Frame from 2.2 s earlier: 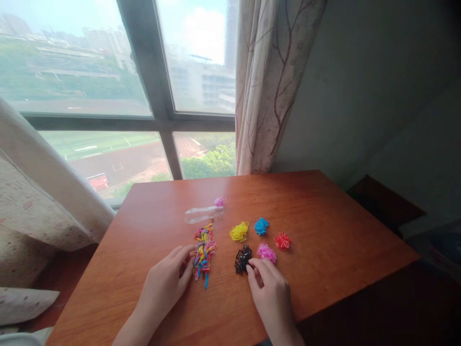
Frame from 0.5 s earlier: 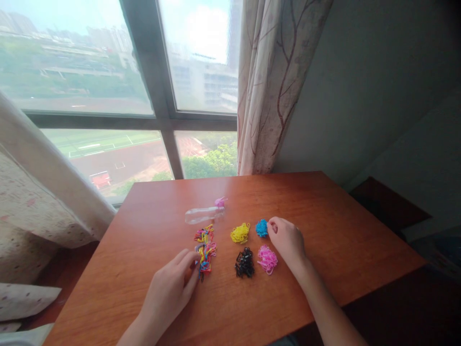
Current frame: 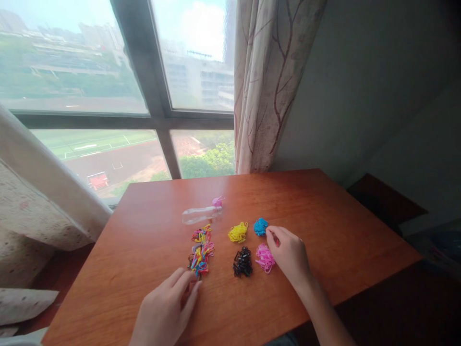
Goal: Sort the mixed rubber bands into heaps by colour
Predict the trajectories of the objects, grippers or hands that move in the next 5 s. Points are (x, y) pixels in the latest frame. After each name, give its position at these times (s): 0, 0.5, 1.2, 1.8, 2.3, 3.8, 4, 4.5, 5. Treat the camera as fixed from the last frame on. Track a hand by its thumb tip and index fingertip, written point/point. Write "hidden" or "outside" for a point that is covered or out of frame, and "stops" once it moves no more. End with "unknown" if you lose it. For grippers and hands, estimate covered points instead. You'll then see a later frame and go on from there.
black rubber band: (197, 276) (208, 273) (225, 268) (243, 253) hidden hidden hidden hidden hidden
red rubber band: hidden hidden hidden hidden hidden (209, 272) (209, 272) (209, 275) (280, 247)
left hand: (196, 283)/(196, 287) (198, 281)/(199, 284) (217, 271)/(218, 276) (235, 263)/(237, 269) (232, 264)/(235, 269) (189, 287)/(192, 286) stops
right hand: (271, 232)/(266, 235) (249, 280)/(241, 285) (241, 292)/(234, 297) (243, 291)/(235, 297) (242, 290)/(235, 297) (233, 291)/(228, 300) (216, 291)/(217, 290) (219, 276)/(214, 286) (278, 255)/(277, 257)

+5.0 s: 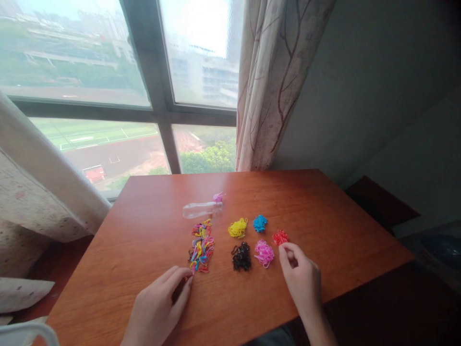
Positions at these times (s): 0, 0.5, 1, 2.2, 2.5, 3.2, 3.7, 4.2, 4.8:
red rubber band: (279, 243) (287, 236) hidden hidden hidden hidden hidden hidden hidden
pink rubber band: (193, 271) (193, 271) (193, 271) (191, 272) (187, 269) (186, 269) (259, 247) (260, 243) hidden
left hand: (190, 280)/(194, 280) (190, 281)/(193, 280) (192, 278)/(196, 275) (189, 275)/(188, 271) (185, 276)/(183, 276) (179, 275)/(179, 275) (252, 252)/(254, 256) (255, 245)/(255, 245) (191, 267)/(193, 265)
right hand: (278, 250)/(275, 252) (292, 236)/(290, 238) (265, 264)/(259, 263) (236, 286)/(230, 289) (237, 287)/(230, 291) (236, 286)/(231, 291) (245, 293)/(238, 297) (245, 289)/(237, 295) (233, 288)/(228, 297)

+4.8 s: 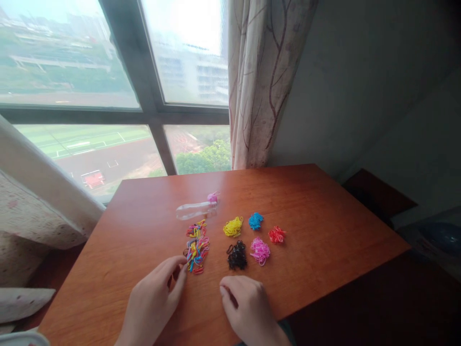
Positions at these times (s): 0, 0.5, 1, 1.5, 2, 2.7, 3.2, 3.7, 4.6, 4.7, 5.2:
red rubber band: (198, 271) (198, 271) (205, 275) (287, 237) (284, 235) hidden hidden hidden hidden hidden hidden
yellow rubber band: hidden hidden hidden hidden hidden (187, 266) (187, 266) (188, 271) (227, 220) (228, 221) hidden
left hand: (184, 269)/(187, 267) (184, 271)/(187, 271) (182, 271)/(186, 271) (182, 272)/(186, 271) (183, 272)/(187, 271) (181, 270)/(184, 268) (184, 271)/(185, 270) (183, 273)/(183, 274) (222, 220)/(221, 224) (223, 220)/(221, 225) (205, 232)/(203, 237)
right hand: (228, 288)/(223, 297) (209, 280)/(205, 278) (207, 277)/(203, 283) (289, 237)/(289, 239) (289, 237)/(288, 238) (221, 288)/(214, 292) (221, 286)/(216, 290) (222, 286)/(216, 290) (223, 288)/(217, 294) stops

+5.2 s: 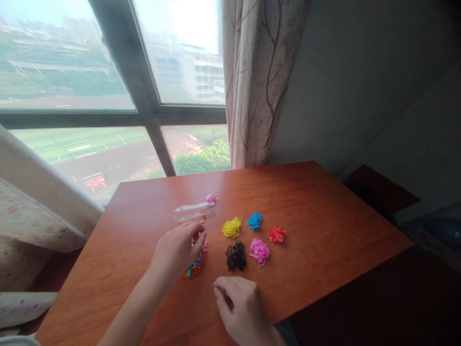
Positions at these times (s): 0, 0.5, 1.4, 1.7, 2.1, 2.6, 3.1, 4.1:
red rubber band: (195, 274) (197, 274) (222, 267) (280, 233) hidden hidden hidden hidden
left hand: (203, 234)/(201, 239) (184, 277)/(188, 276) (184, 278)/(188, 278) (185, 277)/(188, 278) (185, 277)/(188, 277) (188, 278)/(187, 280) (184, 276)/(188, 276) (183, 274)/(185, 273)
right hand: (222, 291)/(215, 298) (205, 287)/(197, 285) (223, 269)/(218, 275) (280, 233)/(281, 237) (284, 231)/(282, 233) (224, 287)/(219, 294) (220, 295)/(215, 302) (220, 294)/(216, 302)

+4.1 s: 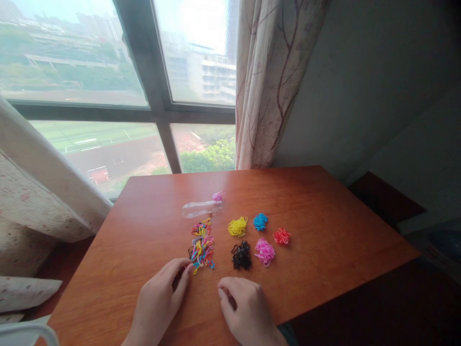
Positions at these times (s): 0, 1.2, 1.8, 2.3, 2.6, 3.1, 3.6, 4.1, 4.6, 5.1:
blue rubber band: (195, 265) (195, 266) (194, 267) (195, 264) (223, 240) (264, 218) hidden hidden hidden hidden
blue rubber band: hidden (199, 267) (199, 266) (212, 260) (215, 283) (218, 288) (226, 279) (267, 225) (264, 216) hidden
left hand: (190, 269)/(191, 268) (190, 270)/(191, 269) (189, 271)/(190, 270) (188, 267)/(189, 267) (215, 241)/(216, 243) (262, 216)/(261, 213) (246, 217)/(247, 218) (197, 258)/(200, 261) (188, 270)/(194, 271) (188, 268)/(193, 268)
right hand: (226, 291)/(221, 298) (207, 271)/(204, 278) (205, 266)/(198, 269) (220, 262)/(214, 267) (224, 286)/(217, 287) (228, 293)/(219, 294) (237, 286)/(229, 284) (273, 230)/(270, 229) (270, 217)/(266, 215) (270, 218)/(266, 220)

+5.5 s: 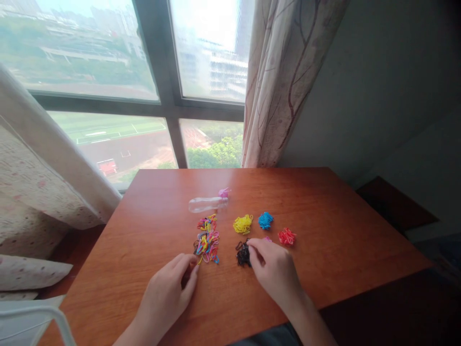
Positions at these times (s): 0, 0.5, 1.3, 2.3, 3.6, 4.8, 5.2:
yellow rubber band: (200, 260) (201, 260) hidden (227, 216) stops
blue rubber band: (217, 261) (217, 261) (217, 261) (217, 261) (209, 265) (262, 228) (268, 216)
red rubber band: hidden hidden hidden (207, 259) (207, 259) (211, 268) (212, 267)
left hand: (196, 268)/(197, 269) (193, 267)/(198, 266) (237, 222)/(237, 225) (200, 249)/(201, 249) (196, 264)/(200, 266) (204, 273)/(208, 273) (203, 272)/(209, 272)
right hand: (254, 248)/(246, 248) (220, 299)/(215, 309) (220, 302)/(213, 306) (220, 295)/(215, 303) (213, 267)/(207, 274) (265, 230)/(260, 233) (274, 216)/(269, 217)

